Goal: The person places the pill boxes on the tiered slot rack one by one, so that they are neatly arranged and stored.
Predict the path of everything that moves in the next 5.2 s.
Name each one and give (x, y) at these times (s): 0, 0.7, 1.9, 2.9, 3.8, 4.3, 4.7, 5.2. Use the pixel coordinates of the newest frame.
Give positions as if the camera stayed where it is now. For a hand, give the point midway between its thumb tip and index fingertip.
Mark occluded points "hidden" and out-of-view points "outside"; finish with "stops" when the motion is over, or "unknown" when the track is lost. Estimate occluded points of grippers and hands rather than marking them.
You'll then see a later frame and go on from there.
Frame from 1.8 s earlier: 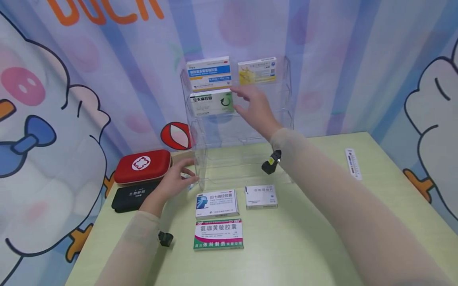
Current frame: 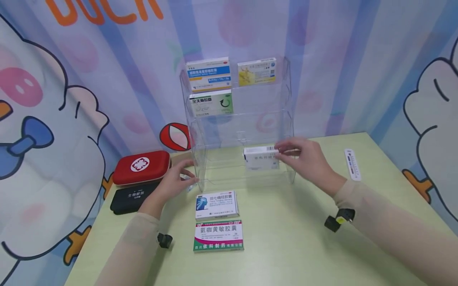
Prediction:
small white pill box: (261, 157) (255, 87) (255, 98) stops
pink, white and green pill box: (218, 236) (218, 236) (218, 236) (221, 184) (218, 130) stops
right hand: (272, 151) (265, 90) (237, 214) (241, 173) (235, 122) (235, 182) (231, 196) (236, 193)

